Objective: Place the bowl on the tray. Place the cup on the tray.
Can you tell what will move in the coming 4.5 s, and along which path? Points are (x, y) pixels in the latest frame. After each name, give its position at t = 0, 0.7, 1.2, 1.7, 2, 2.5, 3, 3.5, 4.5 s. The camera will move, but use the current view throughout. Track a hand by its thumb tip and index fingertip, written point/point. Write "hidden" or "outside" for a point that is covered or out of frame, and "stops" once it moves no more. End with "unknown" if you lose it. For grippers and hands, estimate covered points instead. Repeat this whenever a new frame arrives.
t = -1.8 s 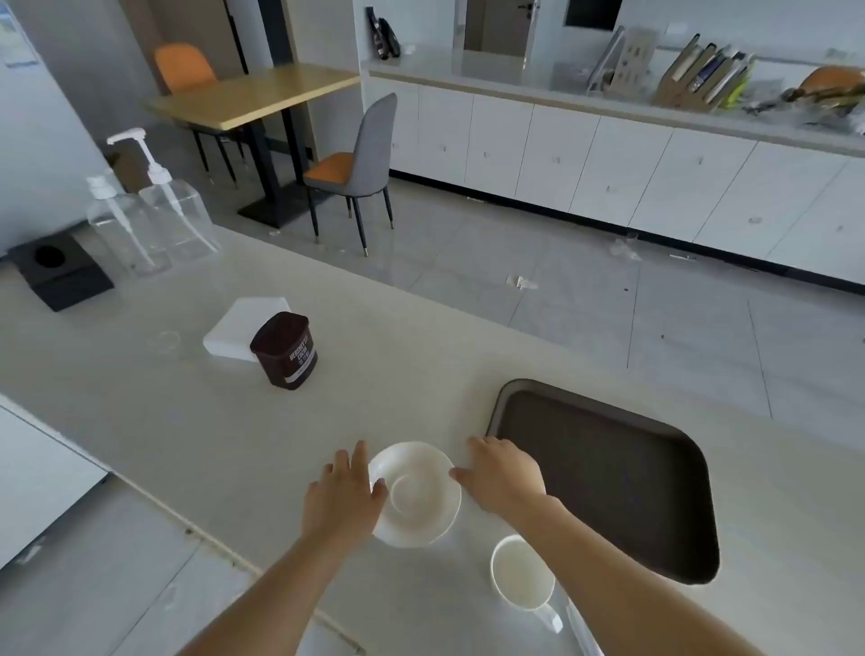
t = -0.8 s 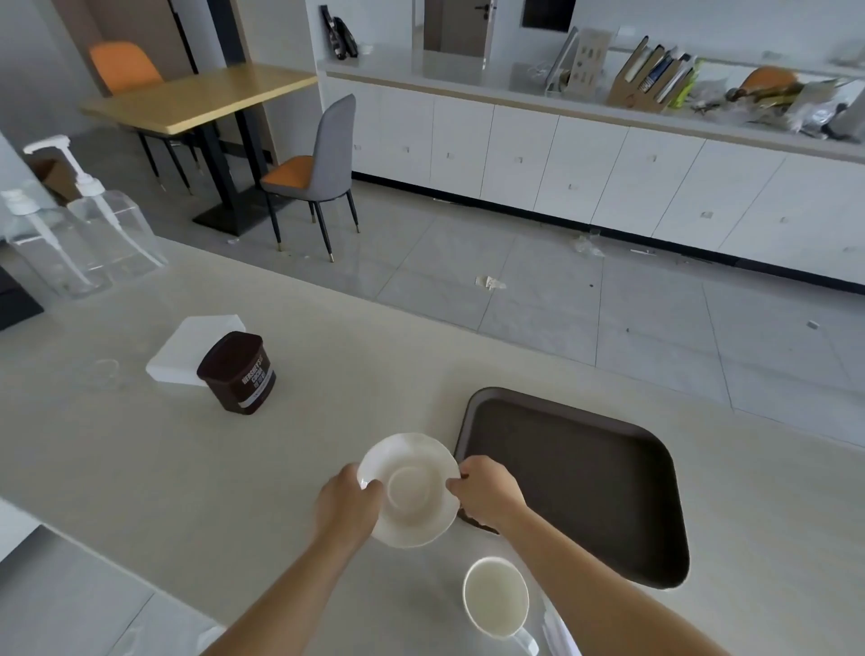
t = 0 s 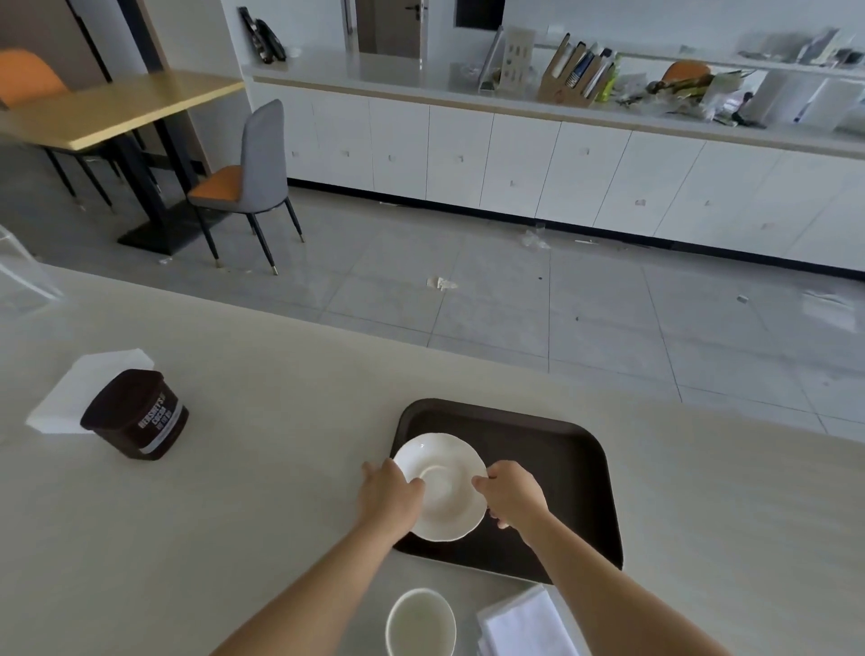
white cup with handle: (420, 626) (420, 626) (420, 626) (420, 626) (420, 626) (420, 626) (423, 628) (517, 503) (515, 504)
left hand: (411, 478)/(396, 476) (368, 498)/(361, 471) (339, 516)/(322, 479) (332, 523)/(325, 486) stops
right hand: (478, 477)/(481, 489) (490, 488)/(483, 485) (491, 493)/(484, 485) (488, 491)/(482, 486) (481, 485)/(483, 481) (472, 606)/(475, 605) outside (559, 525)/(553, 521) (569, 528)/(566, 499)

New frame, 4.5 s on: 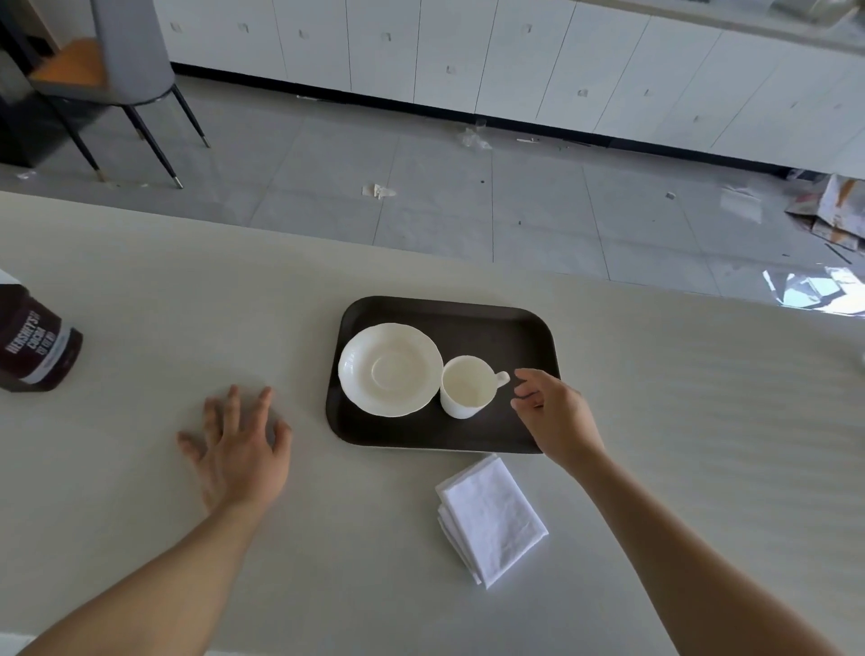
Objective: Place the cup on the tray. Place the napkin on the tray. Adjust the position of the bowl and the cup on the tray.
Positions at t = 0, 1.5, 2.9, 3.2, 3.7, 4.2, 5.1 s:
white shallow bowl: (391, 369) (391, 369) (391, 369) (391, 369) (391, 369) (390, 369) (389, 342)
folded white napkin: (491, 519) (482, 524) (542, 400) (544, 401) (526, 400) stops
right hand: (519, 401)/(516, 376) (492, 508)/(511, 499) (558, 416)/(570, 400) (565, 385)/(566, 364) (492, 321)/(493, 310) (430, 337)/(437, 340) (429, 318)/(426, 319)

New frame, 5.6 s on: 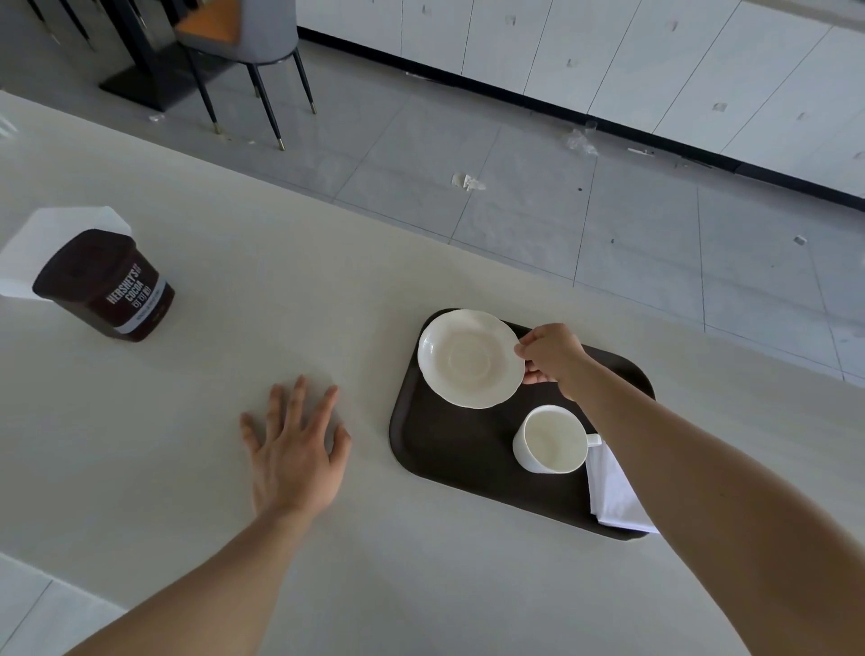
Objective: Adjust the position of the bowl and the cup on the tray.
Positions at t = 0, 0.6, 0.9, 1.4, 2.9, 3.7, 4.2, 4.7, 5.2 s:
white cup with handle: (550, 440) (550, 440) (550, 440) (550, 440) (562, 392) (560, 376) stops
right hand: (520, 351)/(520, 352) (520, 354)/(519, 351) (552, 343)/(544, 353) (599, 449)/(590, 428) (576, 423)/(590, 449) (556, 406)/(557, 420) (550, 404)/(555, 423) stops

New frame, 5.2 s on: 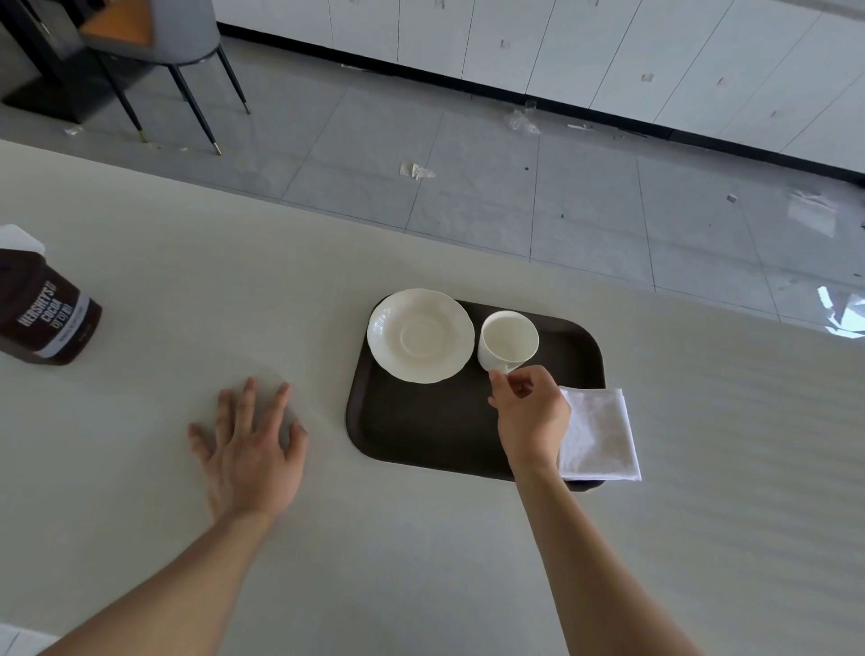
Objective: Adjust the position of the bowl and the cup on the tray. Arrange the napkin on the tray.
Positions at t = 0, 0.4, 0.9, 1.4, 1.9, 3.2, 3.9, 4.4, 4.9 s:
folded white napkin: (596, 434) (596, 434) (593, 438) (587, 421) (584, 396) (577, 378) (577, 362) (581, 362) (605, 367)
left hand: (295, 430)/(281, 391) (293, 428)/(280, 391) (294, 429)/(281, 393) (294, 430)/(280, 393) (294, 429)/(280, 393) (295, 429)/(279, 392) (295, 428)/(280, 392) (295, 429)/(282, 393) (539, 482)/(545, 439)
right hand: (497, 369)/(506, 387) (495, 371)/(507, 386) (613, 419)/(630, 407) (608, 422)/(613, 414) (577, 417)/(605, 387) (556, 413)/(540, 385) (564, 394)/(540, 370) (558, 406)/(550, 365) (599, 413)/(591, 393)

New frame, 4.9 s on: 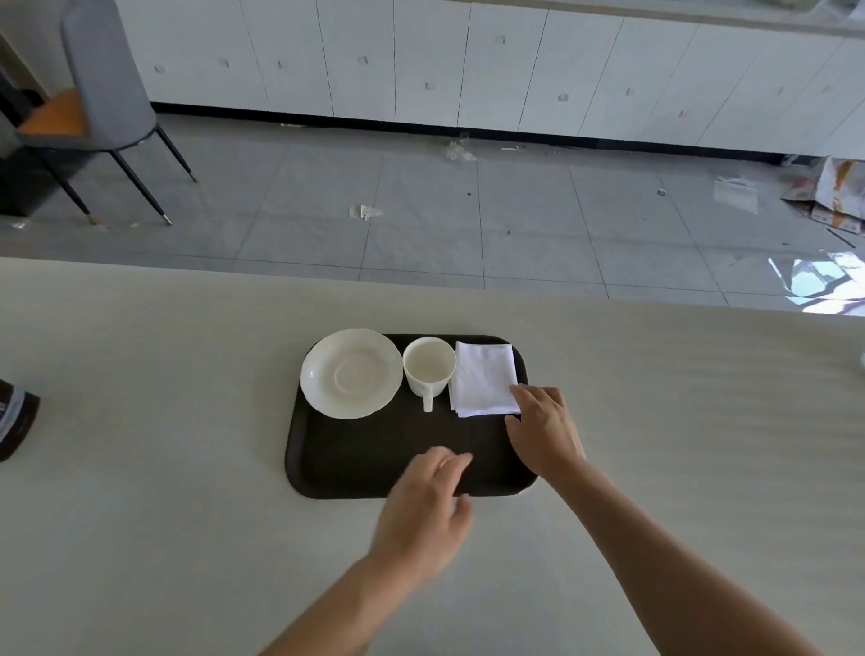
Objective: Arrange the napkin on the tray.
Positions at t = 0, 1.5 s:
left hand: (462, 493)/(467, 451) (501, 427)/(473, 401)
right hand: (522, 418)/(515, 400) (503, 385)/(495, 348)

